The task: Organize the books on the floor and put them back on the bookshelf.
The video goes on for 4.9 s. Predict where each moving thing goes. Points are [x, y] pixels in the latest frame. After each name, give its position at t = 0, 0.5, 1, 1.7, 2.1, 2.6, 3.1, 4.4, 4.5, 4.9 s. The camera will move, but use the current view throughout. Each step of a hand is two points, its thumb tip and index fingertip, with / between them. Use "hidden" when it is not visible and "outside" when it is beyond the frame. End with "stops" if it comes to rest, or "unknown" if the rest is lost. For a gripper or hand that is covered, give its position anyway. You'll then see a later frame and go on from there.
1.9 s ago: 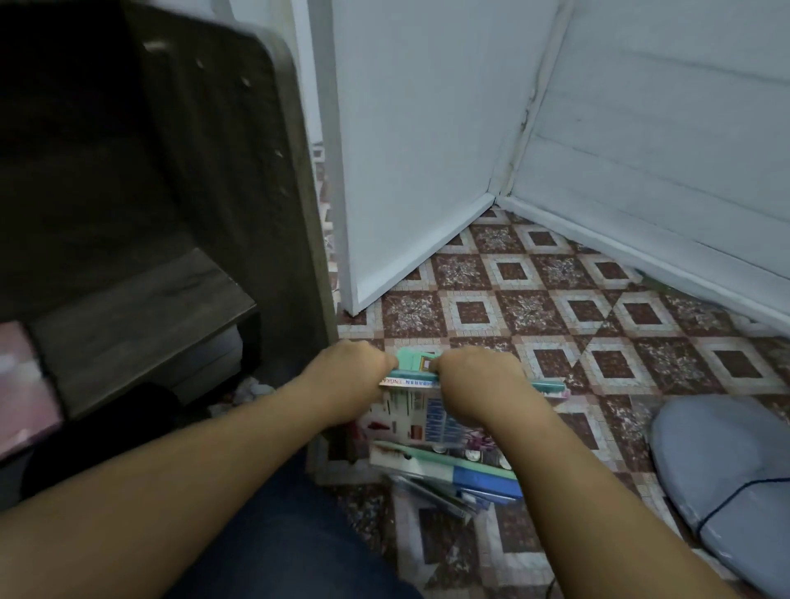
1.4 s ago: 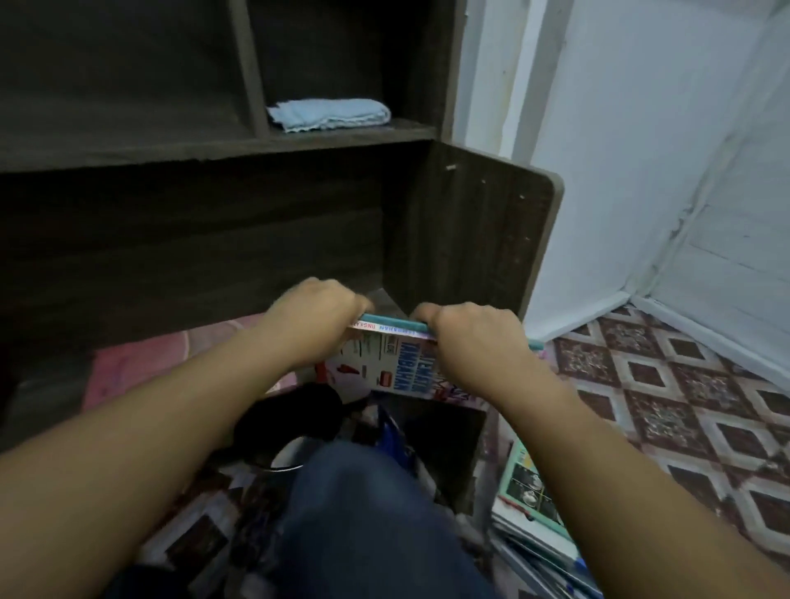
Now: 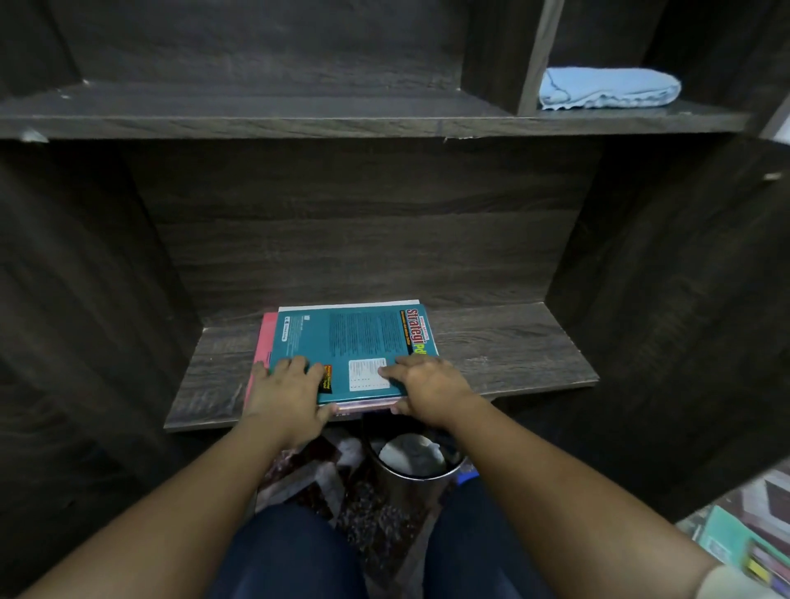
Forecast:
white and pink Anjakan book: [358, 405] [343, 395] stops
green OMG book: [744, 550] [744, 550] [744, 550] outside outside outside outside outside outside [766, 457]
left hand: [340, 400]/[324, 365] [553, 420]/[533, 399] outside/[772, 545] outside outside outside outside outside outside [764, 507]/[752, 470]
right hand: [393, 405]/[380, 364] [588, 440]/[573, 421] outside outside outside outside outside outside outside outside

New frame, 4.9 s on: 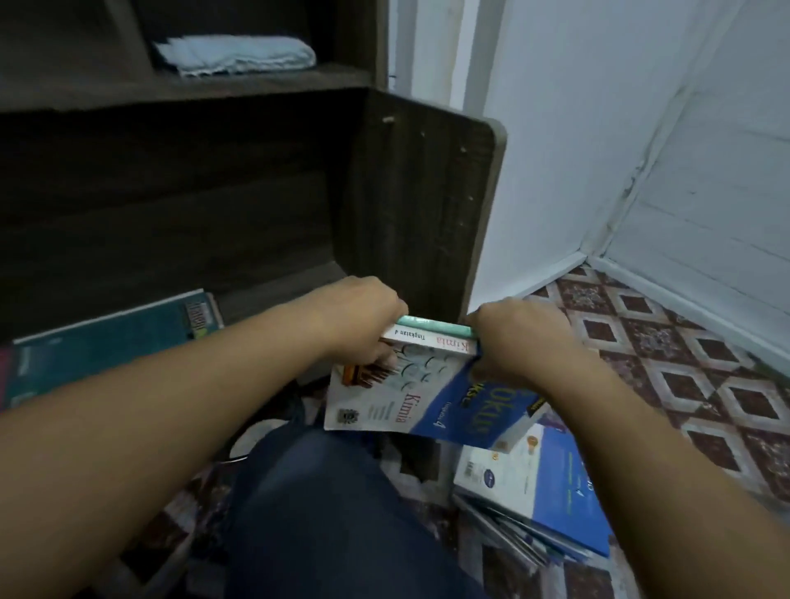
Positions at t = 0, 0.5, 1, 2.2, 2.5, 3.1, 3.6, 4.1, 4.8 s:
green OMG book: [438, 326] [48, 220] [45, 345] [34, 345] [30, 343] outside outside outside outside
blue and white Fokus Kimia book: [432, 389] outside outside outside stops
left hand: [403, 358]/[400, 336] [42, 267]/[51, 216] [10, 439]/[40, 383] [31, 432]/[23, 388] [74, 402]/[60, 368] [55, 371]/[50, 324] outside outside [28, 388]/outside
right hand: [466, 364]/[461, 328] [167, 226]/[151, 209] [162, 378]/[119, 356] [175, 376]/[158, 333] [188, 350]/[164, 326] [97, 326]/[72, 255] [101, 413]/[84, 376] [101, 419]/[74, 375] [172, 384]/[163, 344]

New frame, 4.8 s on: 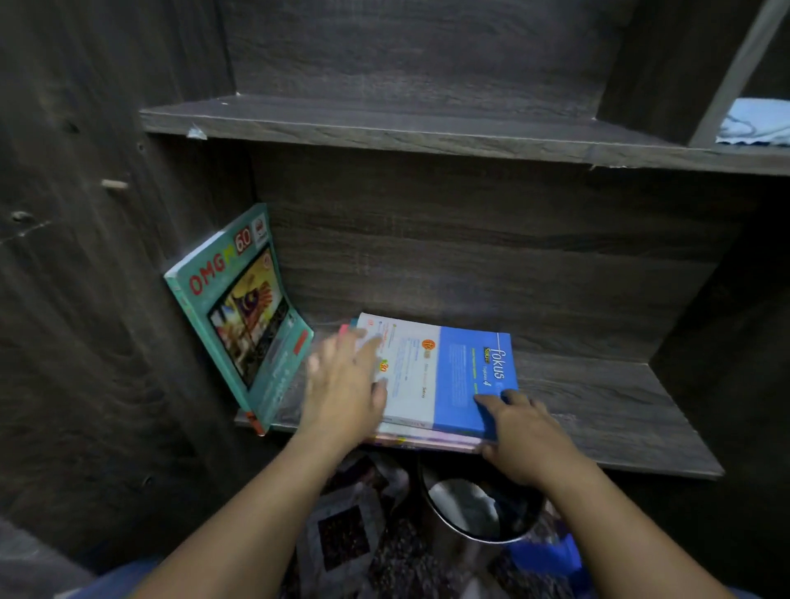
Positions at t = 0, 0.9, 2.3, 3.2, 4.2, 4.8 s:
teal Strategi book: hidden [434, 387] [434, 387] [427, 372] [379, 317] [297, 312]
blue and white Fokus Kimia book: [432, 374] [400, 352] [261, 306] [225, 346] stops
left hand: [382, 383]/[375, 338] [413, 398]/[421, 357] [243, 311]/[204, 257] [442, 413]/[443, 386] [375, 340]/[370, 319] [277, 284]/[258, 251]
right hand: [477, 440]/[476, 388] [481, 375]/[468, 353] [436, 440]/[427, 403] [501, 428]/[496, 398] [458, 432]/[448, 397] [443, 446]/[435, 406]

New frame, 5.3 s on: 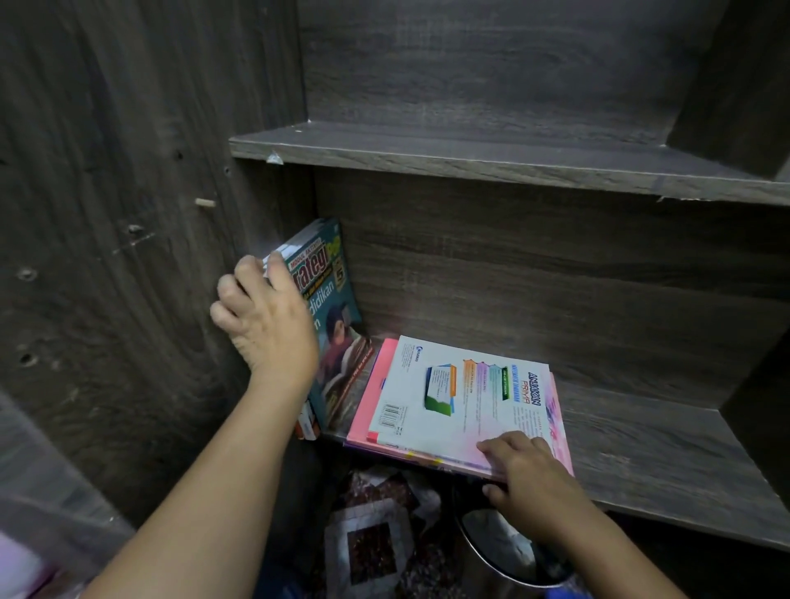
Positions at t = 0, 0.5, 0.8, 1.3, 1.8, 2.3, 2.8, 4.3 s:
white and pink Anjakan book: [467, 403] [467, 403] [467, 403] [466, 404] [458, 386] [424, 310] [345, 318] [322, 323]
pink hardcover book: [370, 395] [370, 395] [370, 395] [370, 395] [370, 395] [370, 395] [370, 395] [450, 406]
left hand: [288, 303]/[270, 266] [403, 351]/[396, 305] [466, 440]/[474, 401] [480, 456]/[479, 423] [475, 415]/[488, 370] [396, 347]/[382, 342] [326, 299]/[295, 266] [481, 470]/[472, 430]
right hand: [479, 475]/[473, 427] [497, 471]/[490, 434] [527, 478]/[522, 435] [542, 470]/[524, 435] [542, 412]/[528, 386] [480, 465]/[477, 430] [466, 473]/[468, 437] [543, 485]/[542, 452]

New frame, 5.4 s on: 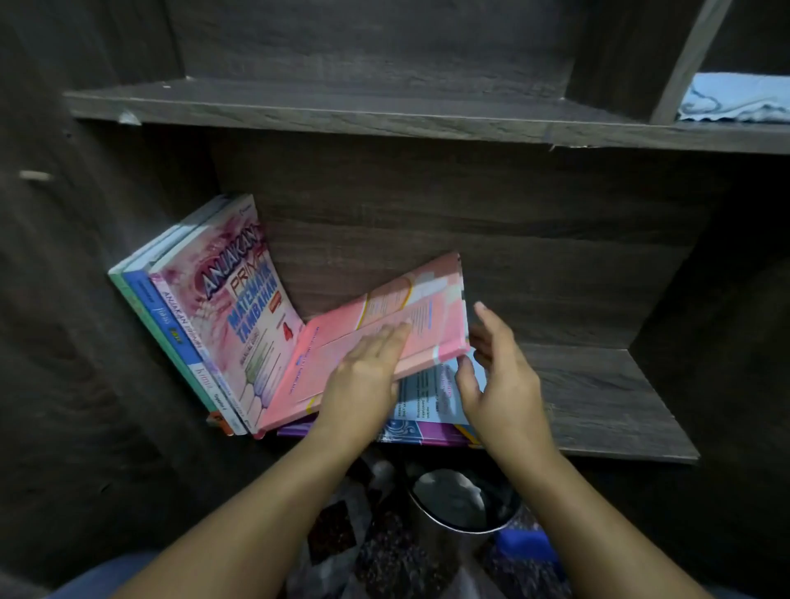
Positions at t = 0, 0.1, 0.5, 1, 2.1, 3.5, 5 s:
white and pink Anjakan book: [232, 309] [232, 309] [232, 309] hidden [238, 348] [235, 307] [235, 307]
green OMG book: [160, 340] [160, 340] [160, 340] hidden [160, 365] [165, 353] [165, 353]
blue and white Fokus Kimia book: [183, 348] [183, 348] [183, 348] hidden [181, 371] [189, 349] [189, 349]
pink hardcover book: [370, 340] [365, 321] [268, 291] [210, 349] outside [83, 255] [53, 234]
purple and blue workbooks: [426, 401] [426, 401] [426, 401] [426, 401] [426, 401] [426, 401] [374, 368]
left hand: [383, 388]/[404, 324] [368, 367]/[381, 303] [251, 255]/[233, 209] [197, 235]/[192, 176] outside [84, 298]/[77, 238] [364, 389]/[363, 367]
right hand: [464, 361]/[471, 308] [451, 370]/[454, 321] [382, 406]/[372, 389] [325, 394]/[313, 376] [147, 347]/[119, 252] [293, 369]/[270, 325] [470, 351]/[455, 329]

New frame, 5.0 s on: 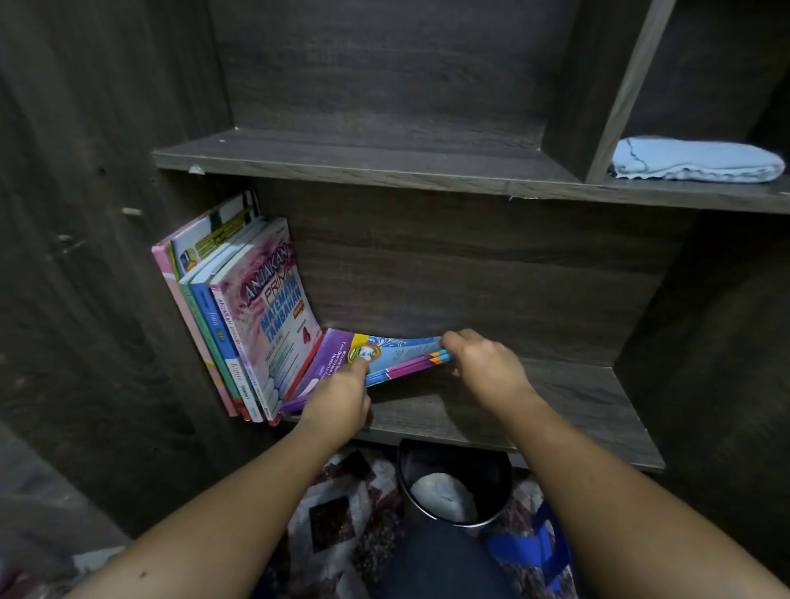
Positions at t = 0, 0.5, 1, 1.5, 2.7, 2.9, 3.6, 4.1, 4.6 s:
white and pink Anjakan book: [269, 315] [269, 315] hidden hidden [266, 349] [268, 346] [297, 359] [305, 345] [272, 313]
green OMG book: [210, 340] [210, 340] hidden hidden hidden [209, 362] [269, 370] [276, 355] [229, 338]
blue and white Fokus Kimia book: [225, 346] [225, 346] hidden hidden [227, 361] [228, 356] [284, 368] [291, 356] [250, 336]
purple and blue workbooks: [368, 364] [338, 292] [251, 330] [210, 367] outside outside outside [172, 331] [145, 323]
left hand: [364, 386]/[364, 367] [330, 318]/[321, 301] [239, 261]/[232, 243] [237, 265]/[231, 223] [93, 255]/[89, 211] [94, 268]/[95, 231] [128, 248]/[128, 214] [223, 287]/[199, 230] [162, 346]/[163, 272]
right hand: [454, 357]/[443, 339] [406, 304]/[393, 277] [367, 359]/[363, 349] [342, 359]/[335, 354] [207, 341]/[201, 255] [198, 324]/[198, 262] [258, 298]/[259, 253] [266, 303]/[274, 251] [234, 341]/[282, 237]

